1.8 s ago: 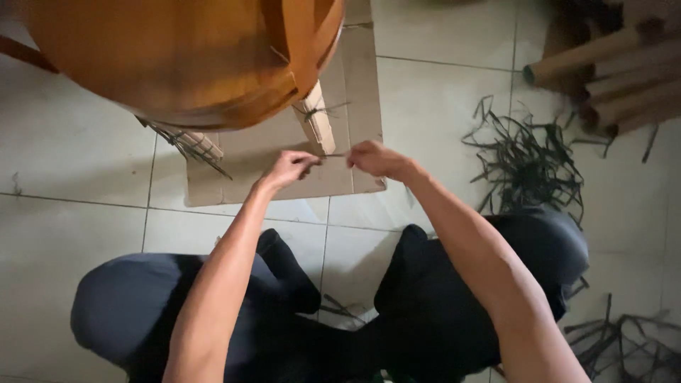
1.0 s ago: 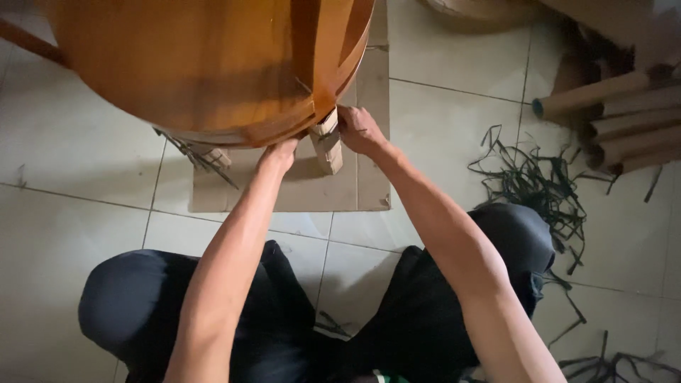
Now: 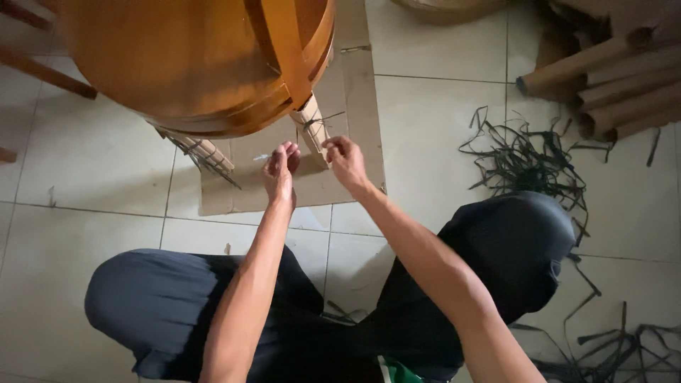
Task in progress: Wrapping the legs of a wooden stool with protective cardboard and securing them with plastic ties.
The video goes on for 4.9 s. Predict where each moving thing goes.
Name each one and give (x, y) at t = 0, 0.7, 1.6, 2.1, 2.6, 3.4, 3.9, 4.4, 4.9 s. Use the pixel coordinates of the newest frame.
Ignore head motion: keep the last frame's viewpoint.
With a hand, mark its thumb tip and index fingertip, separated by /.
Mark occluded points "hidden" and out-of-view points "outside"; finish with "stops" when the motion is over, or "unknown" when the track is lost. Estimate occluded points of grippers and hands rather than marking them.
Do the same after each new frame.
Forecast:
black plastic tie: (306, 136) (306, 138) (304, 139) (306, 139) (307, 140) (313, 141) (309, 144) (311, 148) (310, 150)
left hand: (279, 147)/(286, 143) (272, 150)/(283, 147) (266, 153)/(279, 149) (284, 152)/(293, 149) (292, 153)/(297, 150) (303, 141)/(307, 145) (306, 151)/(311, 158) (318, 161)/(324, 174) (320, 170)/(323, 185)
right hand: (331, 147)/(323, 146) (326, 156)/(320, 153) (324, 158)/(320, 156) (325, 156)/(321, 154) (325, 157)/(320, 154) (322, 158)/(319, 155) (318, 155)/(313, 154) (313, 153)/(310, 156) (314, 151)/(310, 156)

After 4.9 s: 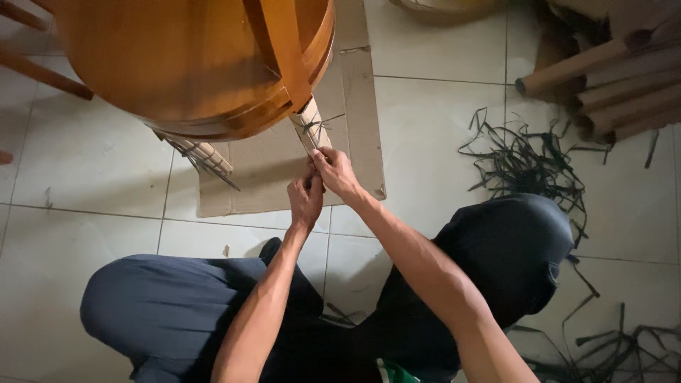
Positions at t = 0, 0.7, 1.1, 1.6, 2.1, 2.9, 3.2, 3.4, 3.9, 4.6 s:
left hand: (320, 173)/(323, 188) (303, 167)/(306, 170) (305, 141)/(313, 143) (312, 146)/(321, 141) (307, 144)/(313, 144) (312, 143)/(314, 147) (309, 144)/(313, 147) (308, 145)/(311, 147) stops
right hand: (313, 153)/(309, 159) (314, 151)/(312, 169) (315, 152)/(314, 165) (316, 152)/(318, 168) (313, 156)/(315, 171) stops

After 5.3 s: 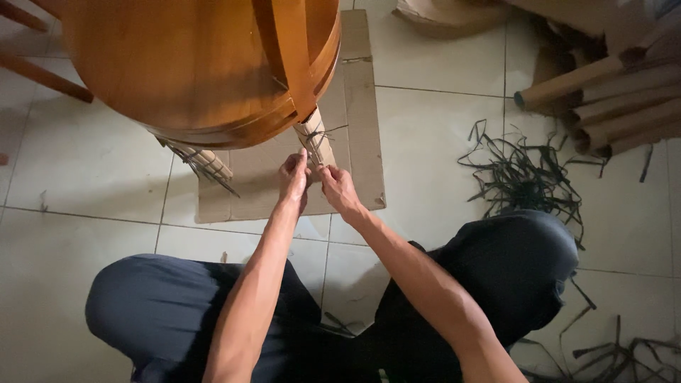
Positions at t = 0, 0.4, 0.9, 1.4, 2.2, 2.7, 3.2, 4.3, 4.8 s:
black plastic tie: (315, 156) (319, 155) (321, 158) (323, 158) (321, 156) (324, 156) (315, 153) (321, 143) (320, 149)
left hand: (304, 150)/(307, 160) (310, 149)/(312, 161) (310, 151)/(312, 160) (313, 156)/(312, 161) (311, 158)/(313, 163) (317, 158)/(309, 163) (313, 157)/(315, 156) (303, 160)/(296, 160) (312, 156)/(310, 157)
right hand: (321, 167)/(317, 179) (332, 161)/(327, 173) (339, 154)/(337, 168) (338, 156)/(340, 158) (337, 160)/(340, 159) (332, 151)/(341, 149) (320, 160)/(315, 157) (356, 133)/(366, 119) (326, 152)/(329, 156)

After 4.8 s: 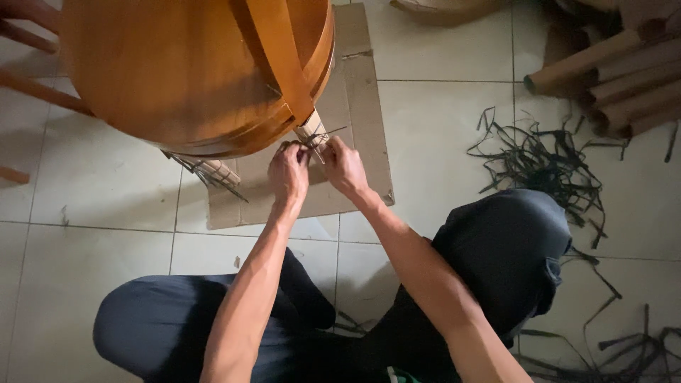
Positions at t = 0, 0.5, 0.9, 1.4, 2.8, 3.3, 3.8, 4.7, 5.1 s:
black plastic tie: (315, 146) (312, 152) (312, 150) (316, 143) (307, 148) (308, 141) (312, 140) (334, 143) (334, 143)
left hand: (307, 154)/(305, 155) (301, 157)/(299, 159) (301, 148)/(300, 150) (313, 147)/(305, 149) (308, 155)/(309, 154) (306, 150)/(305, 151) (309, 157)/(309, 154) (299, 205)/(286, 207) (314, 236)/(304, 227)
right hand: (321, 149)/(325, 153) (323, 148)/(319, 151) (316, 154)/(312, 157) (317, 155)/(315, 161) (314, 152)/(308, 148) (312, 155)/(312, 149) (317, 146)/(317, 151) (414, 157)/(405, 149) (536, 204)/(535, 198)

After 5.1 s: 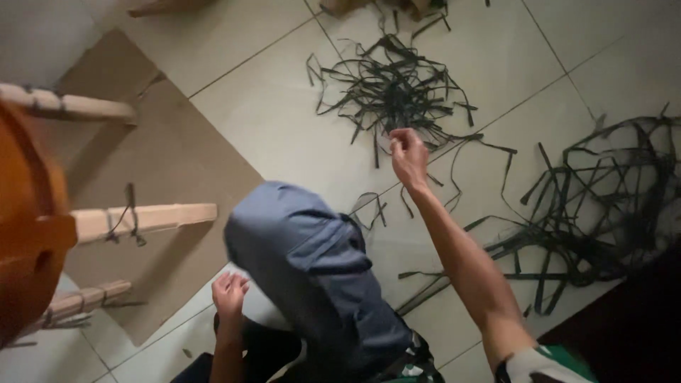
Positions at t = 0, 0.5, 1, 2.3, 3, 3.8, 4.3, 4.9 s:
black plastic tie: hidden hidden (386, 100) (404, 37) (189, 202) (185, 207) (194, 215) (182, 221)
left hand: (238, 275)/(225, 272) (245, 294)/(234, 289) (235, 316)/(227, 310) (213, 274)/(207, 272) (187, 217)/(185, 224) (191, 211)/(193, 213) (192, 207)/(193, 208) (179, 208)/(193, 211)
right hand: (392, 138)/(390, 132) (381, 123)/(385, 109) (383, 113)/(385, 111) (410, 45)/(413, 53) (188, 184)/(181, 187) (206, 213)/(201, 219) (194, 240)/(194, 245) (190, 235)/(191, 242)

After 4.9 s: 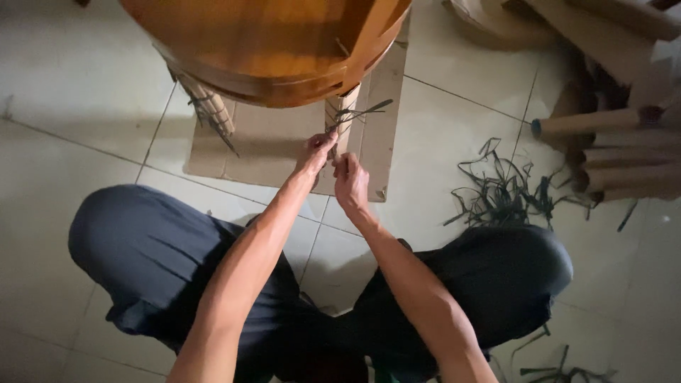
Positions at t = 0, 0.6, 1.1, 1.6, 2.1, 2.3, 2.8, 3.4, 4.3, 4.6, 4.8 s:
left hand: (336, 132)/(333, 142) (335, 142)/(331, 154) (331, 139)/(329, 149) (339, 138)/(328, 146) (319, 146)/(319, 147) (328, 141)/(323, 147) (328, 143)/(322, 151) (329, 141)/(321, 153) (340, 133)/(334, 137) (346, 135)/(334, 136) (340, 144)/(337, 147)
right hand: (341, 159)/(336, 163) (358, 126)/(349, 136) (336, 144)/(333, 147) (353, 139)/(352, 141) (359, 125)/(361, 125) (360, 134)/(361, 135) (359, 127)/(361, 127) (345, 140)/(345, 144) (343, 144)/(336, 149) (351, 150)/(350, 149) (353, 148)/(357, 139)

